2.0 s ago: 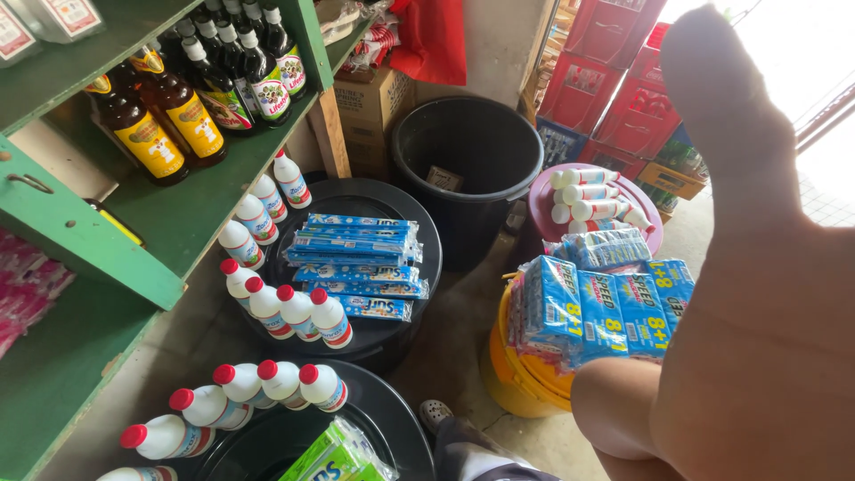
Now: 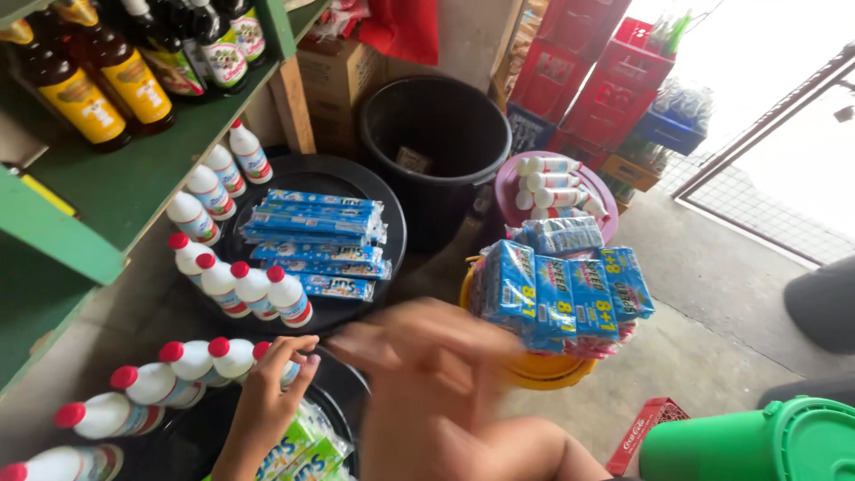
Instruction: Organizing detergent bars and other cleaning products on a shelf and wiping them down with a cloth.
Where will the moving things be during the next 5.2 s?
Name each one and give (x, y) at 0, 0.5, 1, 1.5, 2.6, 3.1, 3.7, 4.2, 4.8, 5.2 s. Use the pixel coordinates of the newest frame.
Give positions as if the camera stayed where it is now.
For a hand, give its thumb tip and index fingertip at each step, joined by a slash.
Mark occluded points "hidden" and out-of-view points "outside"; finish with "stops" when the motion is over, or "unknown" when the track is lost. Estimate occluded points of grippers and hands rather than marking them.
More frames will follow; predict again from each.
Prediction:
dark blue cloth: hidden hidden outside outside outside outside (260, 414) (189, 432) (282, 405) (309, 404)
green Surf detergent bar: hidden hidden outside outside outside outside (305, 475) (330, 423) (301, 430) (313, 441)
left hand: (316, 364)/(315, 342) (231, 384)/(243, 365) (250, 450)/(250, 437) outside/(253, 480) outside outside (274, 425)/(242, 408) (169, 448)/(172, 421) (264, 410)/(248, 392) (310, 420)/(297, 394)
right hand: outside/(346, 398) (248, 374)/(243, 357) (291, 413)/(291, 398) (314, 463)/(316, 433) (296, 477)/(262, 448) outside/(303, 456) outside/(338, 480) outside/(371, 453) outside/(347, 447) outside/(355, 462)

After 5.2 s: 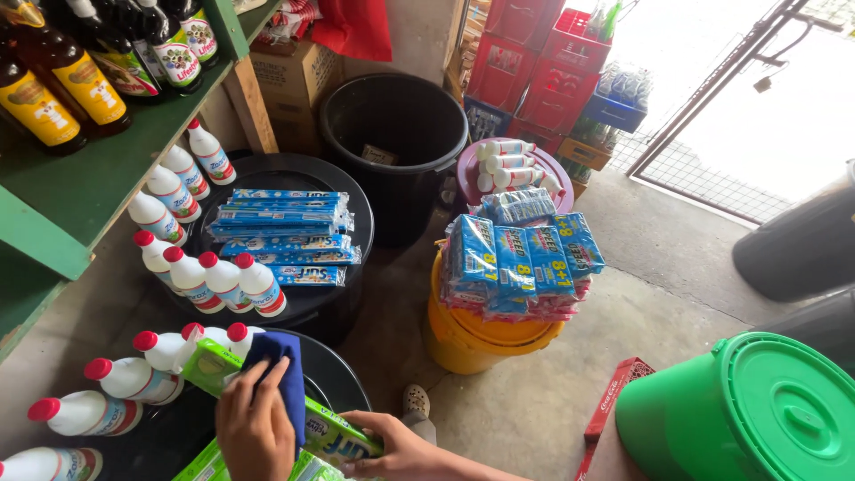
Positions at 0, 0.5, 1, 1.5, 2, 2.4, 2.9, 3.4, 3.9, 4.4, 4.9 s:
dark blue cloth: (279, 377) (198, 347) (219, 337) (196, 333) (204, 351) (148, 338) (260, 313) (335, 389) (308, 404) (375, 384) (354, 359)
green Surf detergent bar: (283, 405) (282, 409) (267, 389) (281, 400) (281, 410) (262, 387) (251, 335) (282, 292) (293, 262) (312, 299) (304, 317)
left hand: (279, 389)/(265, 364) (246, 385)/(222, 350) (244, 353)/(220, 321) (222, 325)/(182, 309) (221, 338)/(212, 347) (153, 320)/(151, 323) (275, 333)/(267, 301) (352, 404)/(344, 370) (337, 403)/(292, 389) (386, 410)/(372, 362) (356, 383)/(335, 342)
right hand: (346, 473)/(329, 427) (349, 474)/(327, 422) (329, 462)/(312, 412) (335, 466)/(318, 415) (347, 472)/(326, 421) (318, 441)/(305, 410) (337, 365)/(299, 362) (374, 326)/(314, 328) (327, 333)/(312, 311) (335, 306)/(324, 267) (379, 295)/(305, 303)

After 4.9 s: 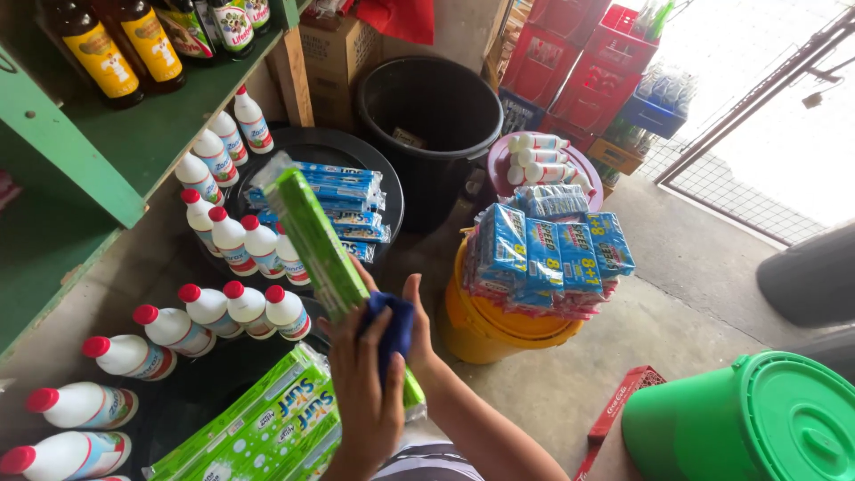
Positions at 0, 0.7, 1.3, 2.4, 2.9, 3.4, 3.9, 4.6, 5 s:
dark blue cloth: (387, 331) (384, 326) (379, 324) outside outside (67, 463) outside (45, 475) outside
green Surf detergent bar: (341, 286) (390, 267) (350, 265) (231, 358) (177, 376) outside outside outside outside
left hand: (395, 353)/(376, 311) (402, 336)/(376, 299) (404, 340)/(376, 296) (5, 350)/outside outside (23, 456)/(5, 457) outside outside outside
right hand: (417, 272)/(342, 273) (444, 275)/(398, 239) (424, 270)/(366, 243) (293, 422)/(253, 387) (261, 380)/(249, 365) (8, 397)/(14, 398) outside outside (246, 398)/(235, 389)

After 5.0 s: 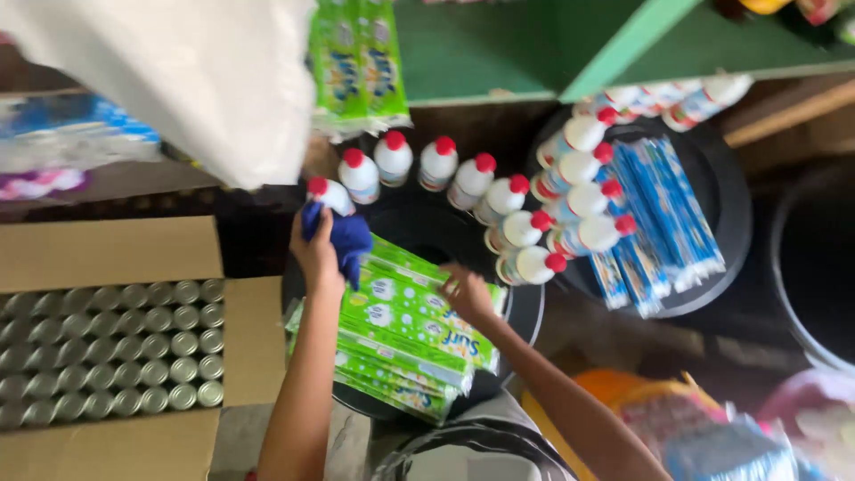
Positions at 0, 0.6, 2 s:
dark blue cloth: (342, 238) (398, 299) (421, 287)
green Surf detergent bar: (407, 326) (416, 329) (485, 317)
left hand: (326, 213)/(315, 204) (402, 276)/(397, 260) (440, 284)/(404, 240)
right hand: (439, 283)/(441, 267) (424, 370)/(429, 352) (491, 351)/(476, 350)

